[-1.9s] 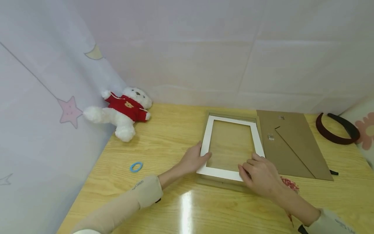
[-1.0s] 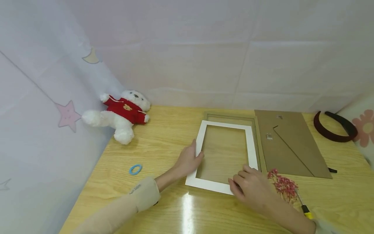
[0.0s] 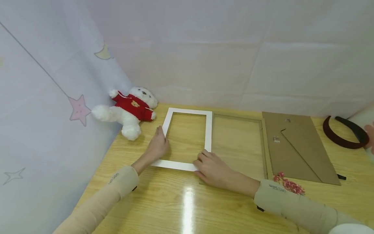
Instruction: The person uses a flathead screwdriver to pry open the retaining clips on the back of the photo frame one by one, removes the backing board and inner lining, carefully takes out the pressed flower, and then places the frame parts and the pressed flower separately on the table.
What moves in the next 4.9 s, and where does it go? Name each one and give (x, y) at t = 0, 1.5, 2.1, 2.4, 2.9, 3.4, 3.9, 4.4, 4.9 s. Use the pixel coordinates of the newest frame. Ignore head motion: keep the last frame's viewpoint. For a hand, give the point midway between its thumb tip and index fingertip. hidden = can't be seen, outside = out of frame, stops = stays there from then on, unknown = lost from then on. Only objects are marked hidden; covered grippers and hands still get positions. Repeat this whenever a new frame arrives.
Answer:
white rectangular photo mat: (184, 138) (177, 134) stops
wooden photo frame: (237, 152) (237, 152) (237, 152) (237, 152) (236, 153) (238, 152) (238, 162) (237, 170) (238, 171)
clear plastic sheet: (237, 152) (237, 152) (237, 152) (237, 152) (236, 153) (238, 152) (238, 162) (237, 170) (239, 170)
left hand: (158, 132) (159, 134) (166, 134) (186, 141) (198, 148) (198, 160) (199, 178) (200, 187) (201, 191)
right hand: (191, 169) (179, 165) (193, 173) (218, 188) (227, 188) (230, 188) (223, 203) (211, 200) (203, 199)

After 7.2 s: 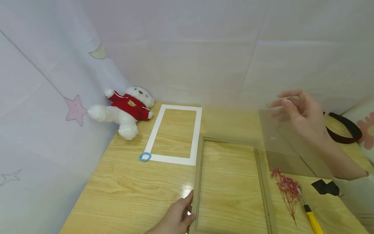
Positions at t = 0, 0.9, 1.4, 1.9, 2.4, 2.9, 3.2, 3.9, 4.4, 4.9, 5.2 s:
wooden photo frame: (231, 185) (234, 193) (237, 193) (237, 193) (237, 193) (237, 193) (237, 193) (237, 193) (235, 192) (228, 175) (227, 174)
clear plastic sheet: (251, 109) (238, 112) (238, 112) (236, 115) (232, 119) (233, 127) (233, 128) (232, 127) (232, 127) hidden hidden
left hand: (191, 203) (190, 223) (191, 223) (189, 197) (188, 168) (191, 169) (191, 168) (190, 180) (193, 190) (189, 167) (188, 164)
right hand: (274, 100) (264, 98) (265, 104) (261, 105) (253, 109) (250, 113) (251, 115) (244, 146) (249, 153) (245, 131) (242, 132)

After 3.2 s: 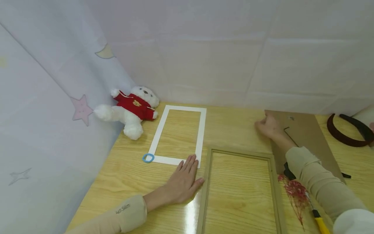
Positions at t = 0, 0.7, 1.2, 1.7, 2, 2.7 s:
wooden photo frame: (241, 195) (241, 195) (240, 195) (233, 177) (232, 176) (233, 180)
left hand: (196, 169) (194, 181) (197, 191) (193, 168) (192, 165) (193, 168)
right hand: (257, 116) (250, 148) (254, 155) (250, 132) (247, 133) (247, 136)

